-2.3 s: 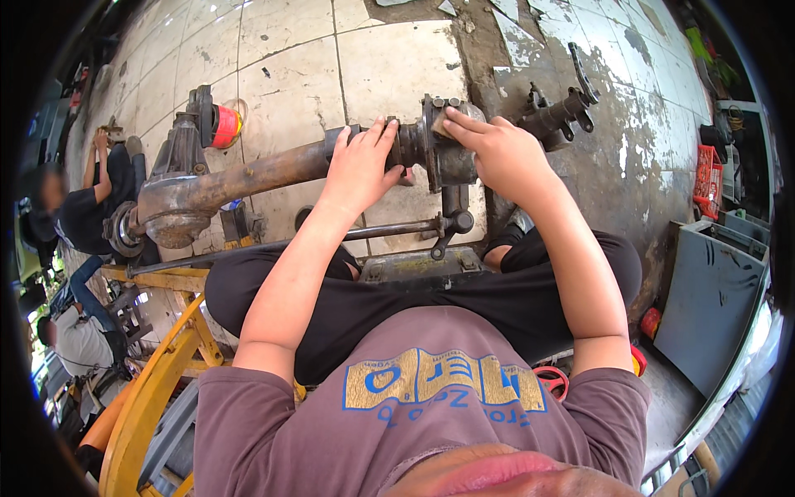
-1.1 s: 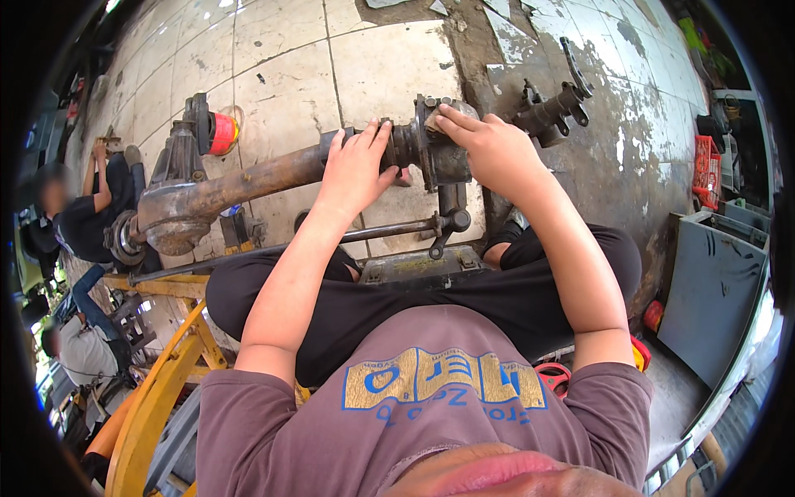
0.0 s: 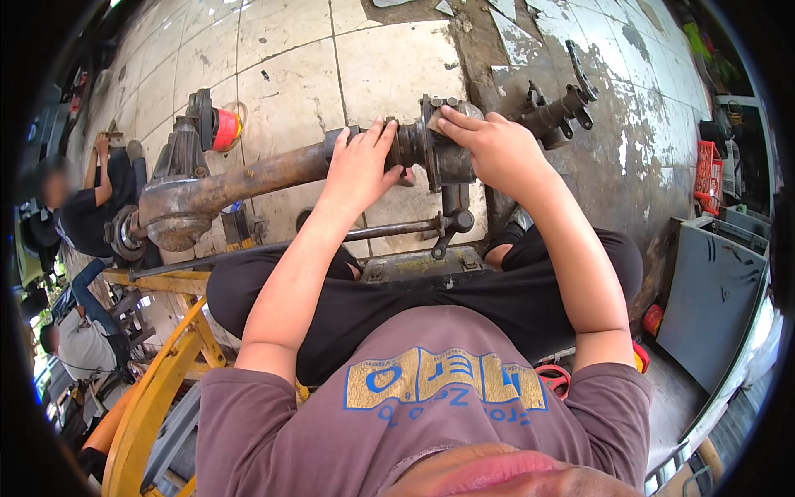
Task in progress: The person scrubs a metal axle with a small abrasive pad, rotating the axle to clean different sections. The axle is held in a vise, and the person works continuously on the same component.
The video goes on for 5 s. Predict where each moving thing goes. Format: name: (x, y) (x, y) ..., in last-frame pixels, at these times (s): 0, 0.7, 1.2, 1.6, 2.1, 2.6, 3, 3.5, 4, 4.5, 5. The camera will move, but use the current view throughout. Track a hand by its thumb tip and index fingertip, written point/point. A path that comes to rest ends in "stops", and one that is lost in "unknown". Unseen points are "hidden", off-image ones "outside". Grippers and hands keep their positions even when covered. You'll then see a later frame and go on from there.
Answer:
small tan abrasive pad: (437, 121) (439, 131) (437, 120) (452, 118) (462, 85) (492, 96) (451, 119) (442, 120) (449, 121) stops
right hand: (481, 152)/(444, 125) (480, 154)/(441, 128) (478, 154)/(440, 125) (497, 143)/(457, 114) (496, 118)/(462, 84) (509, 119)/(485, 87) (481, 153)/(453, 122) (480, 159)/(446, 127) (487, 154)/(452, 124) stops

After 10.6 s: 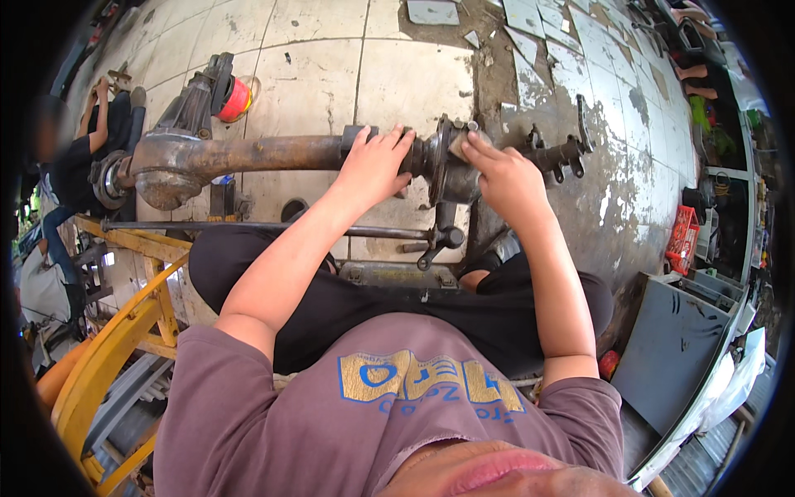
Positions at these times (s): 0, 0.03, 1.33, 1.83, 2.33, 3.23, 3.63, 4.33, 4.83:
small tan abrasive pad: (460, 145) (460, 149) (461, 144) (460, 141) (455, 130) (459, 117) (455, 134) stops
right hand: (484, 175)/(463, 147) (484, 176)/(464, 147) (488, 168)/(464, 139) (484, 170)/(464, 143) (482, 173)/(463, 133) (479, 163)/(468, 124) (482, 178)/(463, 142) (481, 173)/(457, 139) (481, 172)/(455, 136)

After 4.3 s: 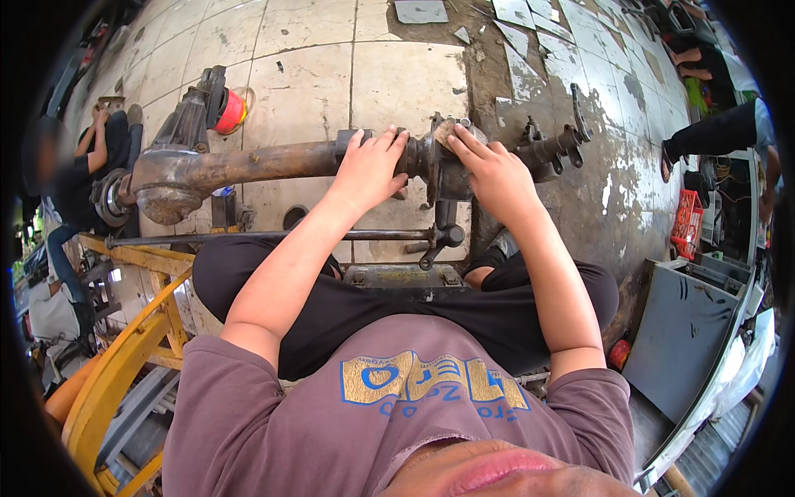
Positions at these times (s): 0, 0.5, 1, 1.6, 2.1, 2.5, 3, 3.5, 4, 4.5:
small tan abrasive pad: (446, 134) (445, 134) (443, 136) (448, 138) (447, 140) (446, 137) (455, 140) (483, 113) (479, 115) (459, 118)
right hand: (478, 173)/(450, 140) (478, 172)/(449, 137) (479, 171)/(449, 136) (482, 171)/(455, 136) (478, 173)/(452, 142) (476, 169)/(451, 139) (489, 172)/(461, 138) (502, 150)/(488, 113) (497, 141)/(485, 107) (485, 151)/(458, 117)

